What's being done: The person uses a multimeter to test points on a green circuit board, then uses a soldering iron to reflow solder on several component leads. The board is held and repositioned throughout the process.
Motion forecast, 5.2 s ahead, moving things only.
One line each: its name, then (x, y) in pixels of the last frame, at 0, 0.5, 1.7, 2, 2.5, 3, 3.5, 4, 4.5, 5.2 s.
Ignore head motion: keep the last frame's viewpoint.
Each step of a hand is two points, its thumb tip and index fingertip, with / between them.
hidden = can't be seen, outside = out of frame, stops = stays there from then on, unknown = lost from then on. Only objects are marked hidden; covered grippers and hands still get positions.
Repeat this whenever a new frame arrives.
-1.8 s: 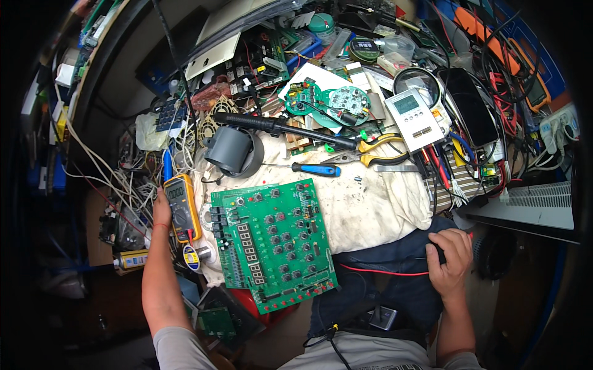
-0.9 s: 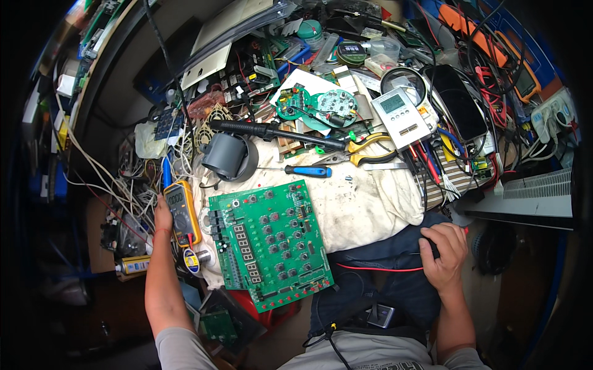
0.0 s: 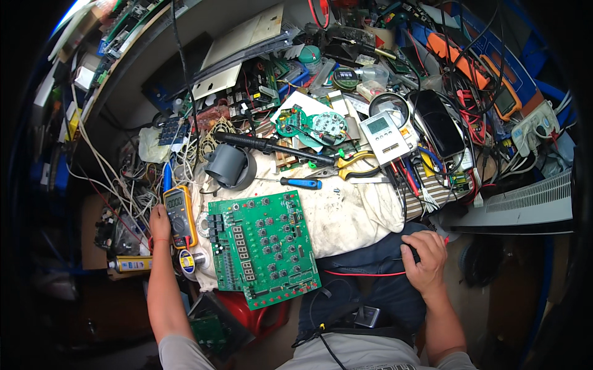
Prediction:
left hand: (159, 204)/(160, 206) (211, 252)/(202, 239) (240, 250)/(220, 233) (236, 251)/(218, 233) (235, 250)/(219, 233) (237, 253)/(218, 235) (239, 256)/(220, 238) (241, 261)/(221, 243) (238, 257)/(218, 239) (236, 252)/(221, 235)
right hand: (404, 248)/(406, 239) (400, 250)/(402, 239) (309, 239)/(305, 224) (305, 238)/(302, 227) (306, 242)/(302, 229) (308, 249)/(304, 230) stops

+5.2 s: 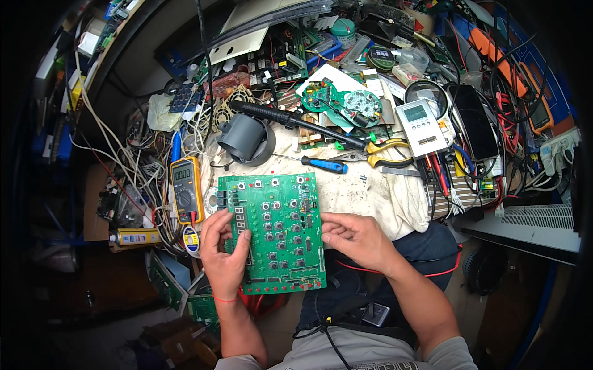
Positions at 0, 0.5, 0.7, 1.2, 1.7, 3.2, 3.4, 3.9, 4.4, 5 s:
left hand: (245, 234)/(230, 214) (246, 234)/(230, 213) (246, 235)/(229, 213) (245, 235)/(230, 214) (251, 238)/(233, 216) (254, 243)/(221, 218) (259, 245)/(224, 219) stops
right hand: (324, 237)/(320, 216) (325, 238)/(321, 215) (324, 239)/(319, 216) (322, 242)/(316, 215) (324, 240)/(320, 212) (327, 234)/(324, 211) (327, 230)/(325, 208) (320, 207)/(319, 193) stops

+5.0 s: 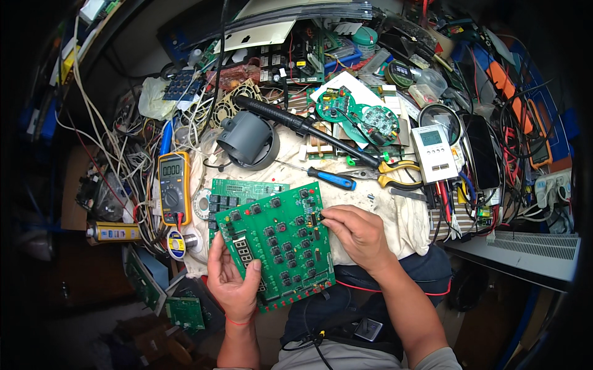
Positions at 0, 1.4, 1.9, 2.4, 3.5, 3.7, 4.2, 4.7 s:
left hand: (256, 261)/(216, 231) (254, 255)/(219, 225) (255, 257)/(218, 226) (255, 258)/(217, 225) (265, 270)/(223, 235) (266, 270)/(224, 235) (262, 267)/(221, 232) (258, 261)/(219, 226)

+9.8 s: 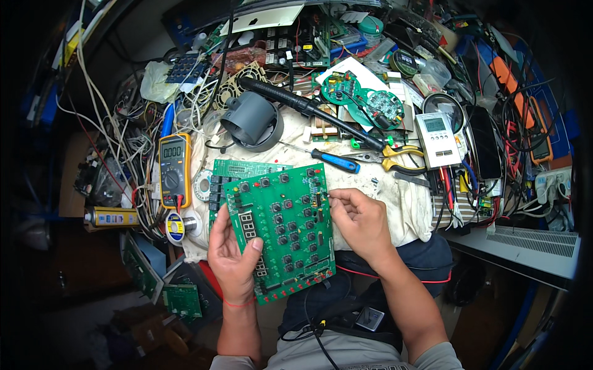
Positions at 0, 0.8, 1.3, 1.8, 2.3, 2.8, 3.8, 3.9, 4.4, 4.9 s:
left hand: (260, 239)/(226, 203) (257, 234)/(227, 200) (256, 235)/(226, 200) (256, 234)/(225, 200) (255, 233)/(225, 200) (253, 233)/(225, 200) (241, 227)/(228, 194) (239, 225)/(228, 193) (238, 223)/(225, 192) (245, 231)/(223, 197)

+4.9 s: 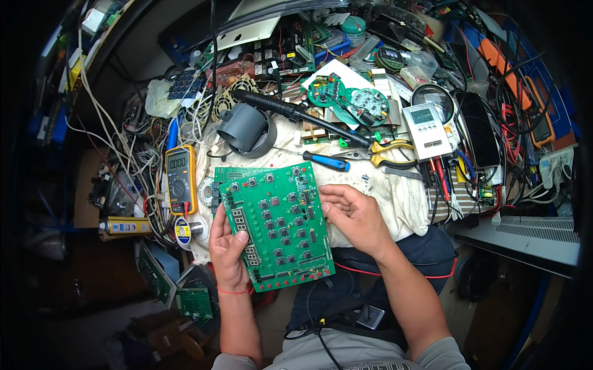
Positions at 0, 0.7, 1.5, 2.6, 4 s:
black-handled soldering iron: (435, 45) (435, 45) (435, 45) (435, 45) (435, 24)
left hand: (244, 232)/(226, 202) (247, 238)/(224, 205) (248, 235)/(226, 204) (248, 235)/(226, 205) (208, 258)/(191, 238)

